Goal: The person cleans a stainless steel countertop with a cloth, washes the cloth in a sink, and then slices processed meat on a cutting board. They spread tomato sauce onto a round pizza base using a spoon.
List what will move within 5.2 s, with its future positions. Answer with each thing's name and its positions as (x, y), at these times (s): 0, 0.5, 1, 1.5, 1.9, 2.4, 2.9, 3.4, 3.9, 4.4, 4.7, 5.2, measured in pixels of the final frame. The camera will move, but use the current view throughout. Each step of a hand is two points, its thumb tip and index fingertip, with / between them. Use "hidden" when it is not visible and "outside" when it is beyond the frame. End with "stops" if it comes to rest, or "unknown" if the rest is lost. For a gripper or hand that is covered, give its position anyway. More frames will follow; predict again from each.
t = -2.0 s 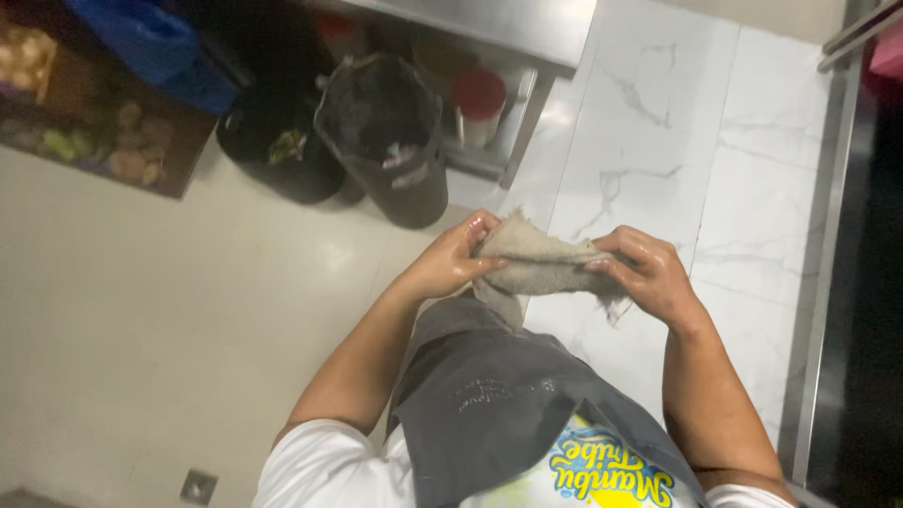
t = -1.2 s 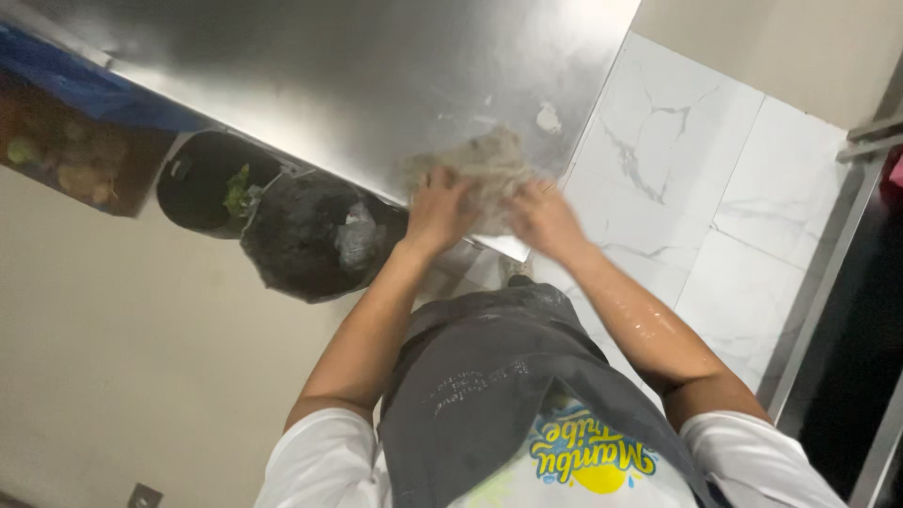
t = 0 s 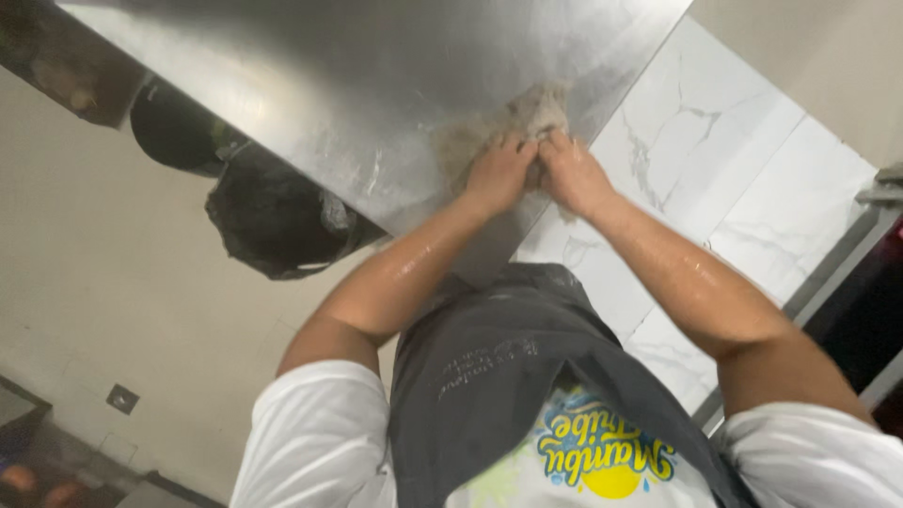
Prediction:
beige cleaning cloth: (511, 134) (516, 126) (510, 87) (508, 113) (503, 104) (507, 97) (510, 96) (507, 91) (493, 219) (498, 204) (600, 58) (556, 151)
left hand: (525, 167)/(533, 138) (532, 151)/(538, 125) (532, 116)/(532, 96) (518, 158)/(526, 120) (521, 150)/(530, 109) (515, 148)/(529, 102) (530, 144)/(534, 97) (522, 142)/(521, 99) (452, 172)/(450, 154) (477, 213)/(473, 200) (441, 212)/(435, 198) (463, 210)/(456, 195)
right hand: (547, 165)/(542, 145) (547, 162)/(551, 144) (545, 123)/(542, 98) (530, 160)/(538, 148) (539, 148)/(536, 131) (542, 148)/(527, 125) (542, 154)/(526, 132) (539, 137)/(541, 106) (519, 209)/(523, 203) (472, 231)/(455, 196) (563, 84)/(572, 40) (546, 162)/(541, 119)

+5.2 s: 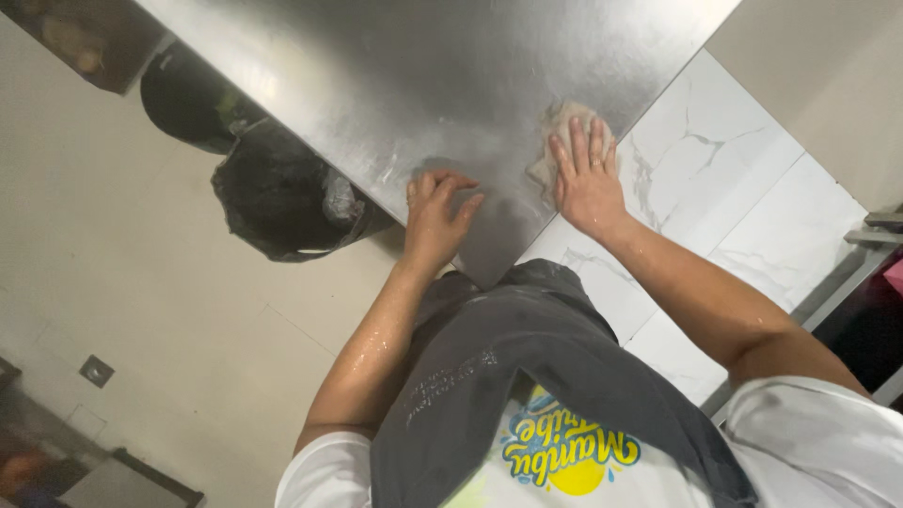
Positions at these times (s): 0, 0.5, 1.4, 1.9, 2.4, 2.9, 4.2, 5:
beige cleaning cloth: (573, 152) (512, 217) (527, 120) (531, 125) (538, 116) (575, 62) (552, 86) (539, 122)
left hand: (479, 200)/(473, 184) (456, 203)/(450, 189) (438, 217)/(414, 183) (454, 227)/(424, 172) stops
right hand: (562, 163)/(561, 119) (485, 206)/(472, 175) (488, 134)/(476, 89) (486, 146)/(474, 101) (497, 145)/(485, 98) (533, 74)/(539, 27) (505, 107)/(504, 80) (494, 136)/(486, 123)

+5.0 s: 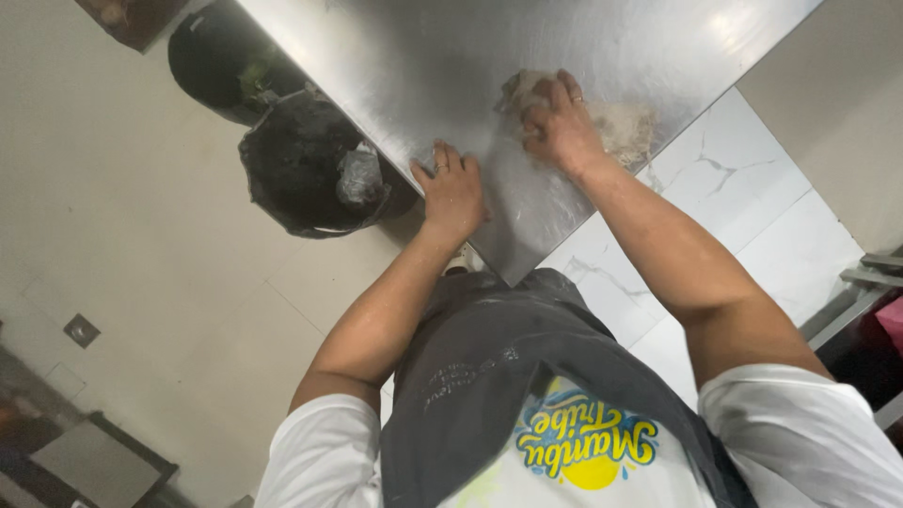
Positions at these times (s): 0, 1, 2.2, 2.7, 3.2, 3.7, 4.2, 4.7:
beige cleaning cloth: (581, 121) (556, 171) outside outside outside (638, 25) (696, 73) (729, 18)
left hand: (489, 213)/(464, 154) (489, 215)/(463, 159) (433, 128)/(377, 102) (434, 134)/(377, 101) (427, 124)/(375, 99) (416, 123)/(370, 102) (480, 124)/(453, 112) (641, 104)/(624, 86)
right hand: (533, 130)/(527, 117) (528, 198)/(514, 170) outside (258, 19)/outside outside (584, 10)/outside (643, 103)/(642, 60) (678, 42)/(679, 6)

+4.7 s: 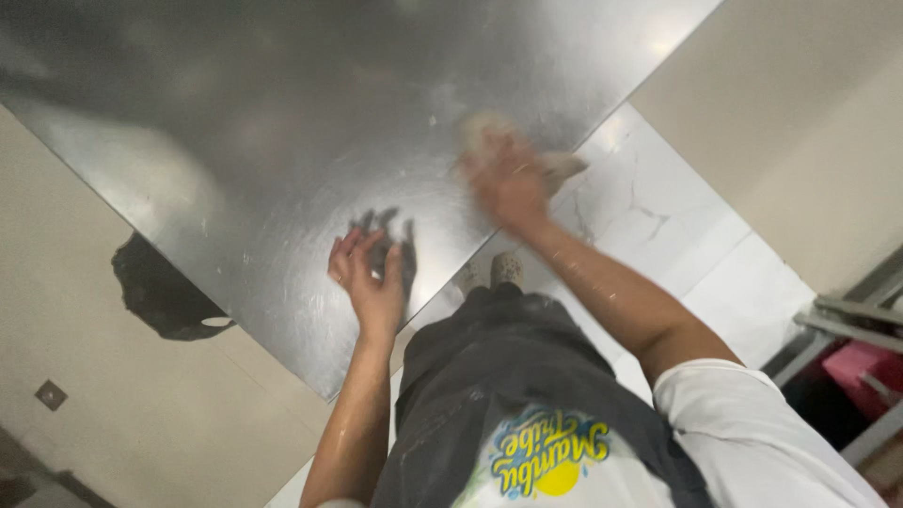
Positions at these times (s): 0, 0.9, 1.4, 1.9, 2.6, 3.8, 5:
beige cleaning cloth: (515, 158) outside (499, 105) (475, 80) (497, 140) (459, 98) (440, 133)
left hand: (399, 257)/(383, 242) (527, 113)/(505, 98) (499, 122)/(467, 101) (447, 83)/(424, 53) (453, 158)/(425, 119) (471, 100)/(438, 80) (447, 130)/(410, 112)
right hand: (470, 181)/(472, 147) (477, 30)/(462, 10) (480, 72)/(477, 99) outside (531, 98)/(506, 99) (485, 109)/(457, 87) (450, 143)/(424, 113)

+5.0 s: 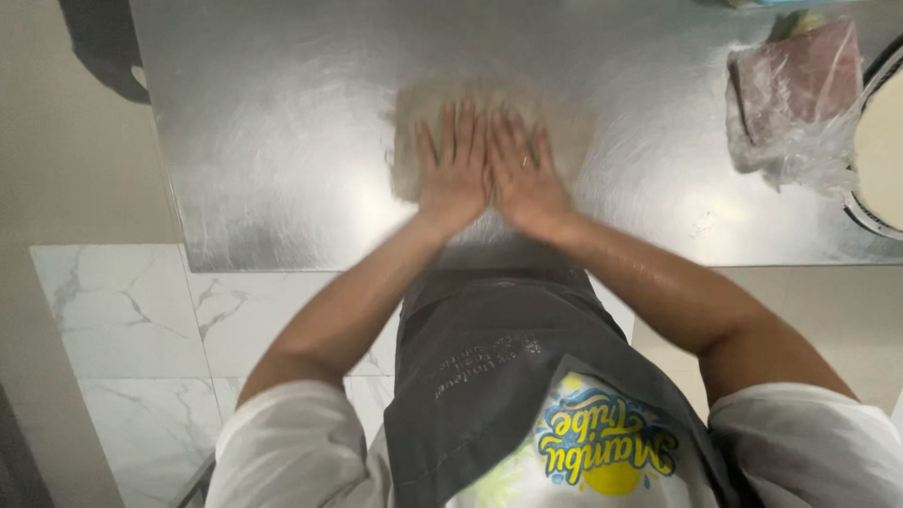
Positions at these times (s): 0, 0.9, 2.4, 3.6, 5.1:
beige cleaning cloth: (488, 144) (481, 69) (497, 67) (655, 187) hidden
left hand: (495, 147)/(483, 98) (477, 79)/(466, 30) (498, 78)/(486, 28) (652, 210)/(670, 169) unknown
right hand: (487, 162)/(492, 113) (490, 100)/(481, 46) (503, 94)/(501, 45) (643, 219)/(667, 182) unknown

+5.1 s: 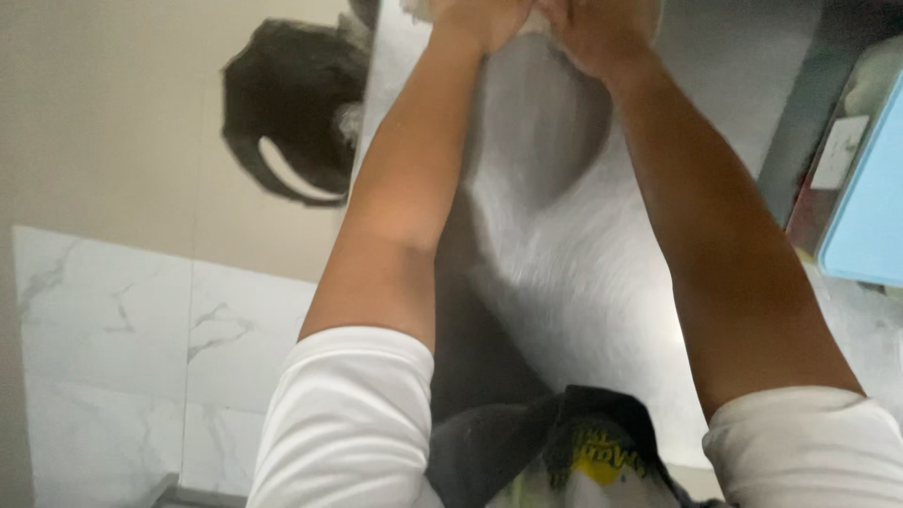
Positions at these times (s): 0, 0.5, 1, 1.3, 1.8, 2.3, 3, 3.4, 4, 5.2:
beige cleaning cloth: hidden (433, 326) (593, 375) (658, 274) (700, 179) (746, 74) (842, 389) (878, 419) (477, 316) outside

